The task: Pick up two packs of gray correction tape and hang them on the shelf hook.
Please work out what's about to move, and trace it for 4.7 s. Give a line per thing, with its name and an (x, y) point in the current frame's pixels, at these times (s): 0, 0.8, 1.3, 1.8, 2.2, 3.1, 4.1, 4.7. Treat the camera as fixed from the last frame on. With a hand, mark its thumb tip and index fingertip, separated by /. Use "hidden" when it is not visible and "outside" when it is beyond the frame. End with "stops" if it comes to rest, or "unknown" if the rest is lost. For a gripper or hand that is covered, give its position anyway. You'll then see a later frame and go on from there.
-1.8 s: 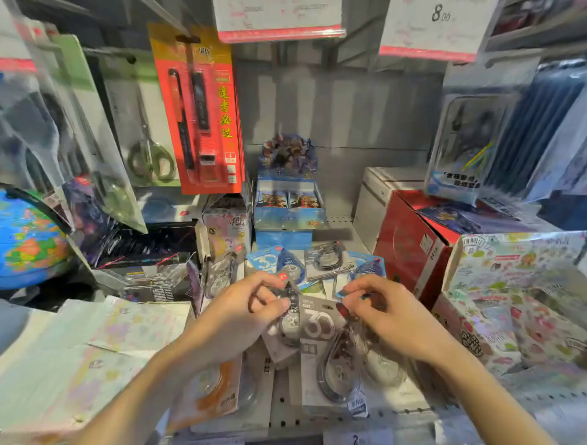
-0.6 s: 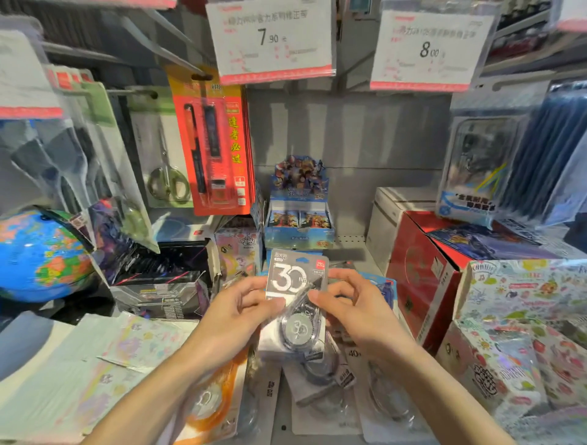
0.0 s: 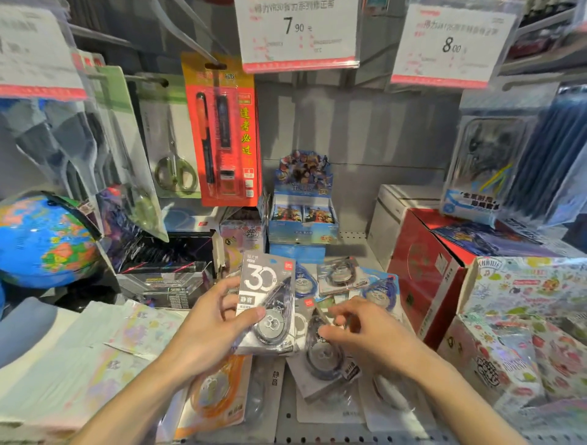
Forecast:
gray correction tape pack: (266, 305) (264, 295) (288, 232) (480, 199) (561, 149) outside (483, 108) (516, 161)
gray correction tape pack: (322, 349) (322, 330) (365, 244) outside outside (572, 131) (458, 129) (534, 110)
left hand: (260, 314)/(252, 284) (258, 307)/(251, 275) (279, 253)/(268, 209) (456, 229)/(439, 172) (547, 163)/(550, 87) (585, 86)/outside (473, 135)/(460, 67) (493, 172)/(486, 117)
right hand: (318, 329)/(330, 323) (318, 327)/(332, 303) (371, 248)/(381, 217) outside outside outside (482, 120)/(493, 93) (530, 163)/(515, 158)

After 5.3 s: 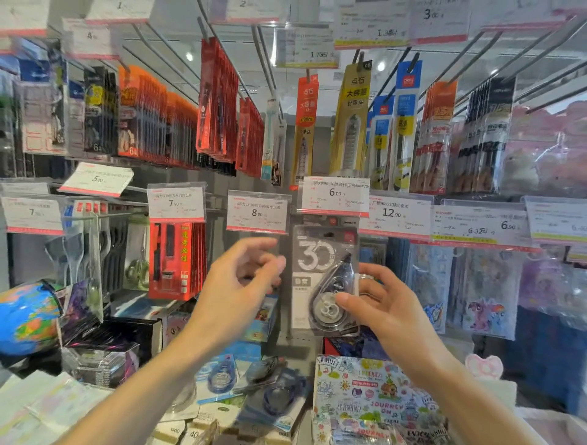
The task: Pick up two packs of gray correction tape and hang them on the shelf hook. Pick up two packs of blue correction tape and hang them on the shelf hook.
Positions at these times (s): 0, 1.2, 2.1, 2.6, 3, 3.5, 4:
gray correction tape pack: (325, 280) (323, 262) (320, 255) (318, 253) (315, 249) stops
left hand: (280, 262)/(278, 244) (299, 192)/(306, 184) (302, 261)/(294, 228) (299, 262)/(297, 235) (292, 269)/(292, 256) (264, 343)/(262, 331) (140, 349)/(139, 338)
right hand: (339, 297)/(349, 268) (335, 273)/(351, 244) (332, 261)/(347, 236) (326, 259)/(342, 237) (347, 271)/(348, 263) (369, 348)/(364, 346) (276, 365)/(270, 362)

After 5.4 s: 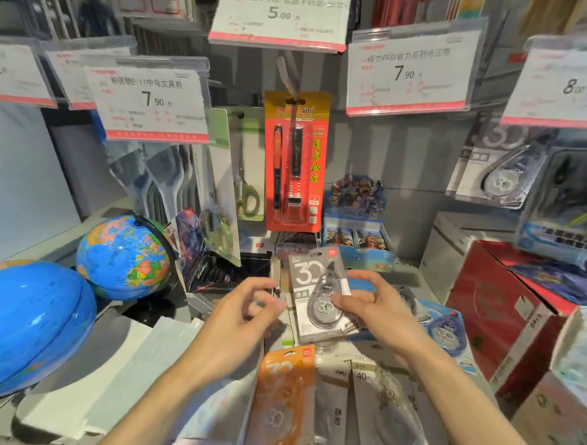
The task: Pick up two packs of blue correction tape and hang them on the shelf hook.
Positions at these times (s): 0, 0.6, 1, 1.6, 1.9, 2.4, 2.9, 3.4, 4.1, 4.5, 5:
gray correction tape pack: (320, 294) (340, 299) (333, 295) (331, 298) (334, 297) (342, 281) (500, 267) outside outside outside outside
gray correction tape pack: (408, 303) (398, 305) (391, 307) (393, 306) (405, 303) (429, 290) outside outside outside outside outside
left hand: (279, 301)/(281, 282) (340, 308)/(319, 275) (329, 302)/(318, 265) (324, 306)/(317, 278) (327, 304)/(318, 271) (337, 296)/(322, 252) (485, 286)/(451, 216) outside outside outside outside
right hand: (331, 297)/(342, 276) (356, 308)/(363, 279) (397, 285)/(407, 291) (386, 307)/(412, 279) (403, 305)/(419, 280) (432, 306)/(452, 284) outside outside outside outside outside

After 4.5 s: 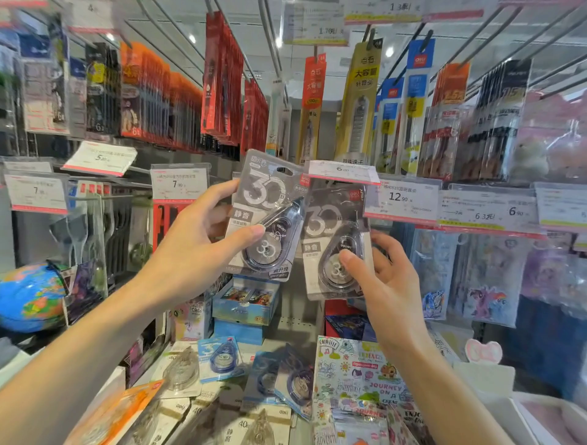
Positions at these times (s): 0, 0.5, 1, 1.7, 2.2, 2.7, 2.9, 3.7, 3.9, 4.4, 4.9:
gray correction tape pack: (266, 217) (263, 223) (266, 233) (326, 263) (344, 253) (329, 241) (328, 243) (325, 245) (323, 241) (319, 236) (319, 236)
gray correction tape pack: (337, 243) (334, 243) (325, 237) (307, 235) stops
left hand: (262, 231)/(250, 181) (258, 235)/(246, 196) (263, 249)/(244, 208) (305, 261)/(301, 231) (304, 184)/(307, 158) (299, 185)/(304, 165) (296, 188)/(303, 166) (300, 252)/(296, 221) (303, 247)/(294, 213) (304, 246)/(295, 214) (281, 263)/(281, 253)
right hand: (345, 251)/(361, 233) (340, 244)/(357, 228) (337, 249)/(343, 246) (338, 275)/(347, 256) (354, 263)/(368, 243) (339, 249)/(354, 228) (338, 248)/(352, 229) (336, 245)/(359, 222) (332, 247)/(351, 220) (322, 247)/(346, 219) (360, 269)/(360, 265)

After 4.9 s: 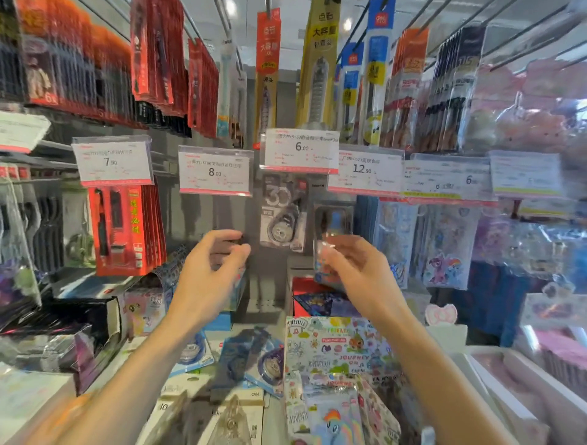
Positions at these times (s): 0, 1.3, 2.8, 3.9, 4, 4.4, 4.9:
blue correction tape pack: (193, 354) (193, 354) (187, 320) (174, 340) (174, 340) (161, 323) (149, 290)
blue correction tape pack: (270, 365) (270, 365) hidden (248, 362) (249, 362) (244, 347) (250, 293)
left hand: (243, 245)/(242, 235) (121, 341)/(126, 331) (179, 321)/(184, 310) (165, 338)/(172, 328) (165, 338)/(172, 328) (151, 323)/(158, 311) (138, 292)/(141, 279)
right hand: (326, 246)/(326, 242) (193, 350)/(187, 350) (202, 325)/(206, 314) (228, 355)/(239, 362) (223, 357)/(241, 351) (216, 349)/(237, 335) (228, 298)/(239, 282)

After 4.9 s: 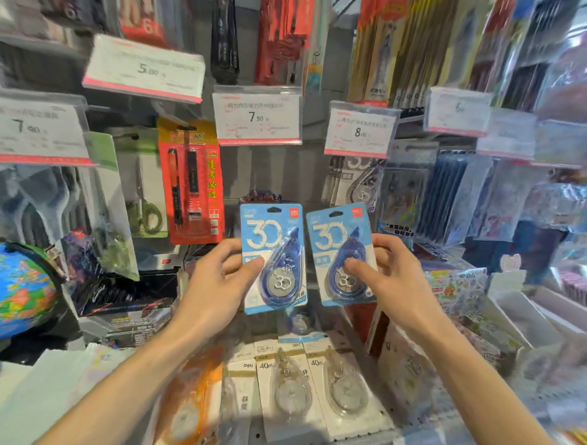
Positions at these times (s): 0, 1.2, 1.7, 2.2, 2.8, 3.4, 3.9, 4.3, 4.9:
blue correction tape pack: (273, 257) (416, 151) (392, 159) (368, 168) (387, 200) (442, 200) (429, 183) (413, 187) (389, 183)
blue correction tape pack: (342, 254) (443, 194) (435, 189) (383, 179) (419, 163) (419, 163) hidden hidden hidden
white and red 6.00 price tag: (458, 111) (449, 96) (439, 109) (438, 114) (438, 114) (438, 114) (452, 103) (452, 110) (410, 114)
left hand: (258, 260)/(261, 247) (416, 147)/(422, 136) (385, 156)/(398, 145) (362, 165)/(368, 161) (380, 198)/(381, 193) (431, 138)/(431, 104) (451, 106)/(455, 91) (440, 125)/(445, 111) (374, 188)/(368, 155)
right hand: (350, 260)/(359, 244) (448, 205)/(453, 177) (445, 188)/(460, 160) (393, 178)/(397, 165) (421, 195)/(409, 192) (471, 208)/(452, 191) (453, 194)/(446, 172) (434, 196)/(433, 171) (404, 190)/(417, 162)

